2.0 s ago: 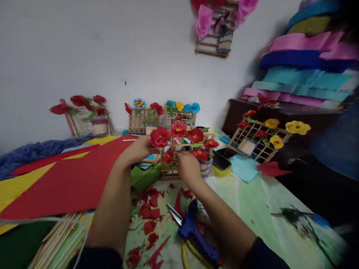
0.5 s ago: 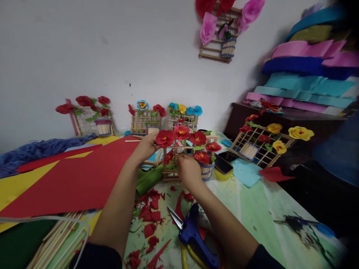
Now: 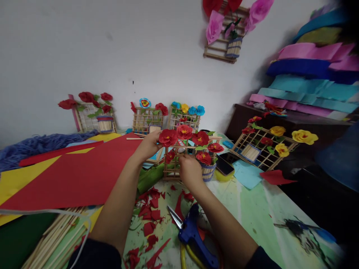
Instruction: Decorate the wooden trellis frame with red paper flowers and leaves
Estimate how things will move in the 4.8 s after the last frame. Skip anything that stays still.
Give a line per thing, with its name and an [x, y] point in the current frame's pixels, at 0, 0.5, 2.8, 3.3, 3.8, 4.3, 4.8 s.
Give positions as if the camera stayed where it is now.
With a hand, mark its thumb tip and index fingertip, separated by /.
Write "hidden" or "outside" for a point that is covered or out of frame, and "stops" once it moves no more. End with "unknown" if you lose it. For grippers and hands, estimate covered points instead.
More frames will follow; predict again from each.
wooden trellis with red paper flowers: [184, 154] [184, 154] [190, 161] [187, 160] stops
left hand: [169, 143]/[173, 140] [168, 143]/[169, 130] [173, 151]/[171, 143] [171, 149]/[170, 142] [169, 146]/[170, 141] [167, 142]/[168, 141] [173, 142]/[171, 145]

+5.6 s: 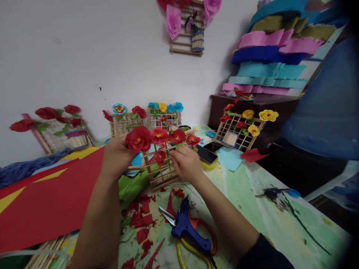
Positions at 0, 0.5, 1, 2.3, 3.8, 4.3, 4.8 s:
left hand: [142, 145]/[138, 149] [148, 152]/[145, 157] [152, 152]/[152, 156] [157, 152]/[157, 137] [159, 149]/[154, 134] [157, 152]/[152, 132] [156, 154]/[149, 130]
right hand: [173, 157]/[169, 156] [175, 160]/[173, 161] [173, 156]/[173, 159] [173, 156]/[173, 159] [175, 157]/[173, 160] [175, 157]/[174, 161] [171, 159]/[171, 162]

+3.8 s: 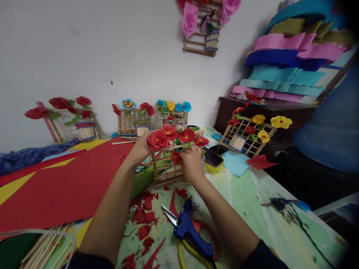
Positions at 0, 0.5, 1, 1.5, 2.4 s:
left hand: [167, 147]/[162, 132] [164, 150]/[161, 129] [163, 152]/[158, 127] [164, 150]/[155, 127] [164, 147]/[154, 134]

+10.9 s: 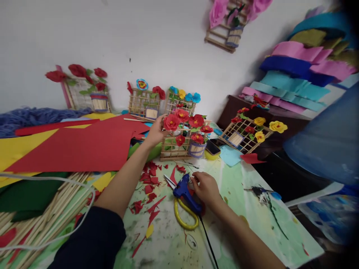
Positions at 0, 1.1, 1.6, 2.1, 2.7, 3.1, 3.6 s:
wooden trellis with red paper flowers: [182, 137] [181, 138] [181, 138] [184, 138] [185, 139] [187, 143] [187, 143]
left hand: [174, 131]/[169, 115] [172, 132]/[170, 116] [172, 131]/[171, 117] [174, 131]/[169, 118] [176, 131]/[173, 118] [183, 132]/[179, 119] [184, 133]/[181, 120]
right hand: [193, 178]/[191, 180] [175, 119]/[173, 124] [181, 127]/[180, 129] unknown

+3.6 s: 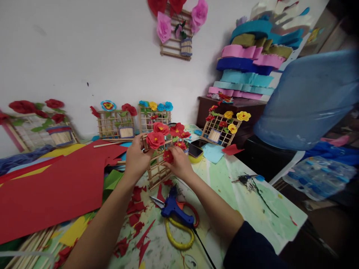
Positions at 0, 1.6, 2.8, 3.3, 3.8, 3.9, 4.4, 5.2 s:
blue hot glue gun: [171, 205] [171, 205] [177, 198] [178, 193] [183, 190] [179, 192] [164, 209] [164, 208]
left hand: [156, 147]/[150, 134] [146, 146]/[138, 134] [143, 147]/[136, 141] unknown
right hand: [163, 163]/[166, 150] [185, 240]/[178, 229] [182, 214]/[179, 203] [179, 208]/[180, 197] [184, 206]/[186, 196] [181, 208]/[183, 198] [171, 220]/[171, 210] [169, 220]/[171, 209]

